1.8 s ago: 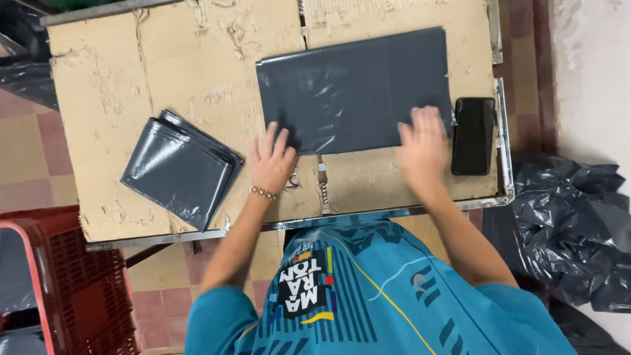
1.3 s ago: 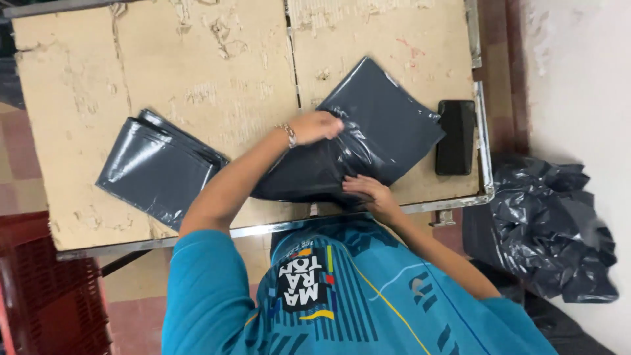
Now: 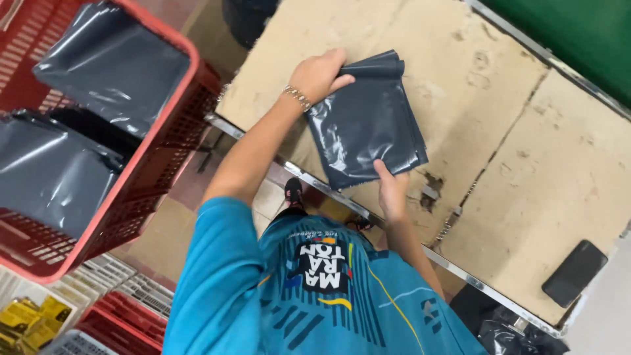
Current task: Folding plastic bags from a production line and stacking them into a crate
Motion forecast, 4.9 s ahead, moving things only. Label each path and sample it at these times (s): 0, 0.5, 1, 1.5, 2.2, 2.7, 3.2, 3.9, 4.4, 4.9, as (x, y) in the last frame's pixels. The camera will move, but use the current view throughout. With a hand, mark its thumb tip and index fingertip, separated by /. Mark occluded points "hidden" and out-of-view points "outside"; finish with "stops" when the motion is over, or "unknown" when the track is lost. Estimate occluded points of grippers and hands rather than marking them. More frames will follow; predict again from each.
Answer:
black plastic bag bundle: (365, 122) (351, 133) (103, 127) (51, 177) (71, 140) (71, 140) (71, 140) (71, 140) (71, 140) hidden
black plastic bag bundle: hidden hidden hidden hidden outside outside outside (443, 42) (446, 62) (442, 69)
left hand: (354, 78)/(338, 67) (340, 94)/(341, 81) (32, 85)/outside (17, 139)/outside (321, 73)/(325, 54) (390, 115)/(391, 109) (434, 107)/(434, 102) (324, 69)/(315, 64) (363, 177)/(375, 139) (352, 188)/(363, 161)
right hand: (378, 161)/(391, 145) (376, 148)/(413, 127) (166, 138)/(159, 103) (92, 179)/(67, 151) (427, 122)/(433, 116) (483, 8)/(487, 17) outside (433, 146)/(443, 144) (424, 160)/(454, 153) (423, 159)/(426, 143)

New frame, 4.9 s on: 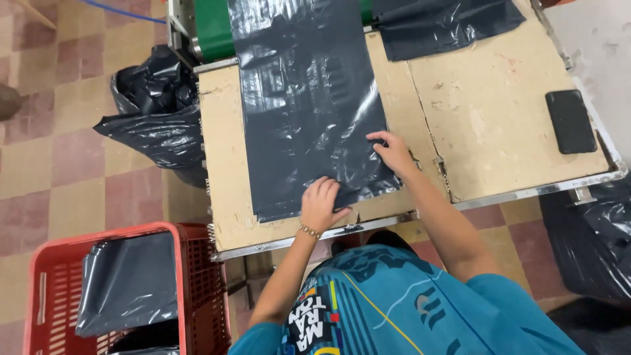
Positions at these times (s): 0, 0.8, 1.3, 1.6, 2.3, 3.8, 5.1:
black plastic bag bundle: (311, 94) (333, 135) (325, 99) (324, 96) (321, 88) (362, 146) (317, 149)
black plastic bag bundle: (446, 24) (446, 24) (446, 24) (446, 24) (446, 24) (446, 24) outside
left hand: (351, 208)/(339, 184) (243, 260)/(257, 253) (260, 89)/(253, 97) (264, 98)/(257, 104) (305, 91)/(311, 91) (303, 121)/(324, 145) (388, 22)/(380, 24)
right hand: (374, 146)/(366, 135) (466, 183)/(454, 184) (367, 54)/(372, 54) (356, 49)/(370, 35) (347, 38)/(357, 28) (375, 193)/(373, 204) outside

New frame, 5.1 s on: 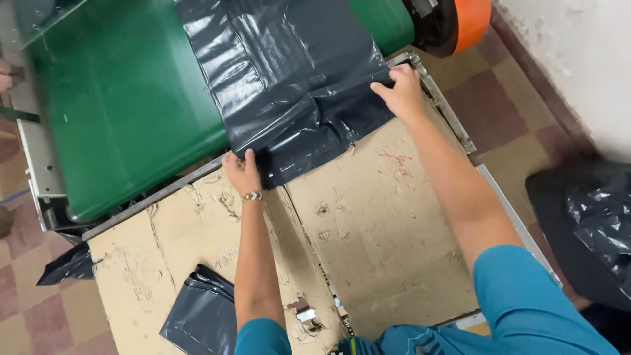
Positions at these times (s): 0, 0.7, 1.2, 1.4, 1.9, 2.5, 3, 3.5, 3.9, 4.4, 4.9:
black plastic bag bundle: (291, 64) (258, 208) hidden outside (302, 218) (269, 291) (280, 309) (311, 246) (307, 328) outside outside
left hand: (252, 150)/(245, 152) (239, 239)/(243, 226) outside (221, 242)/(229, 248) (240, 204)/(238, 208) (281, 310)/(270, 306) (300, 289)/(270, 280) (338, 241)/(326, 223) (227, 227)/(281, 218) (314, 336)/(293, 305) outside
right hand: (372, 86)/(388, 80) (419, 182)/(405, 171) outside (464, 230)/(465, 217) (362, 134)/(369, 134) (422, 268)/(431, 244) (395, 216)/(418, 195) (352, 140)/(369, 121) (399, 255)/(407, 238) (446, 262)/(426, 257) (380, 348)/(363, 325)

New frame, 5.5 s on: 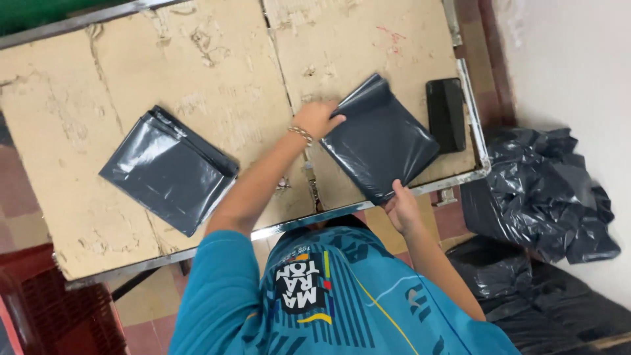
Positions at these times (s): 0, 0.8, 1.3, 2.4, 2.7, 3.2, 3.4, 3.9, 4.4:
black plastic bag bundle: (380, 138) (264, 150) (166, 173) outside outside outside outside outside outside
left hand: (344, 118)/(335, 112) (205, 161)/(191, 148) (133, 144)/(110, 132) outside outside outside outside outside (77, 136)/(84, 129)
right hand: (396, 175)/(390, 180) (302, 168)/(303, 145) (194, 196)/(208, 187) outside outside outside outside outside (245, 75)/(246, 76)

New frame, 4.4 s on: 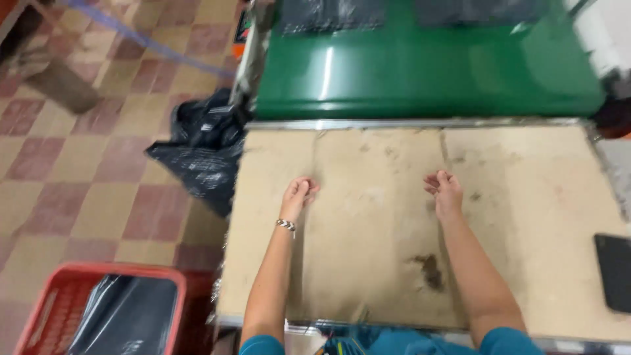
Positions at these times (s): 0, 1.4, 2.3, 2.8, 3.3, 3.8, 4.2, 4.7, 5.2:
black plastic bag bundle: (332, 14) (321, 160) (320, 196) (312, 194) (306, 334) (329, 204) (340, 175) (340, 165) (327, 186)
left hand: (305, 181)/(309, 178) (303, 258)/(295, 266) (326, 261)/(316, 233) (297, 301)/(294, 270) outside (214, 157)/(253, 162) (281, 178)/(269, 177) (337, 181)/(330, 168) (255, 157)/(286, 166)
right hand: (440, 172)/(437, 173) (371, 225)/(374, 217) (394, 262)/(393, 248) (380, 256)/(370, 234) outside (406, 167)/(411, 165) (382, 127)/(387, 128) (377, 119)/(390, 115) (387, 194)/(389, 195)

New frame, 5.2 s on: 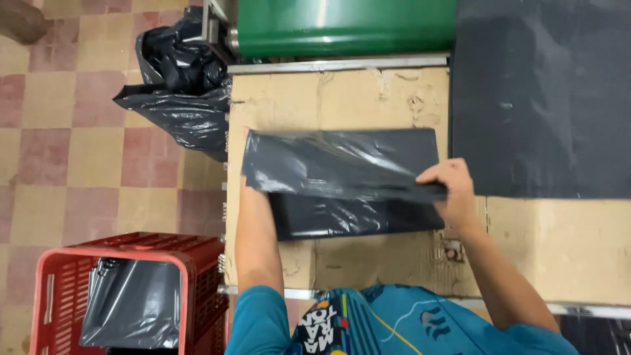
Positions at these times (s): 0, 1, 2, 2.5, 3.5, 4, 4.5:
black plastic bag bundle: (345, 180) (349, 202) (362, 218) (346, 217) stops
black plastic bag bundle: (544, 94) (544, 94) (544, 94) (550, 58) (573, 58) (611, 294) (514, 156)
left hand: (248, 124)/(287, 130) (319, 239)/(299, 200) (310, 204)/(304, 201) (473, 161)/(450, 136) (473, 179)/(481, 165) outside (437, 76)/(474, 81)
right hand: (419, 183)/(420, 182) (383, 180)/(401, 154) (393, 248)/(387, 246) (613, 160)/outside outside outside outside

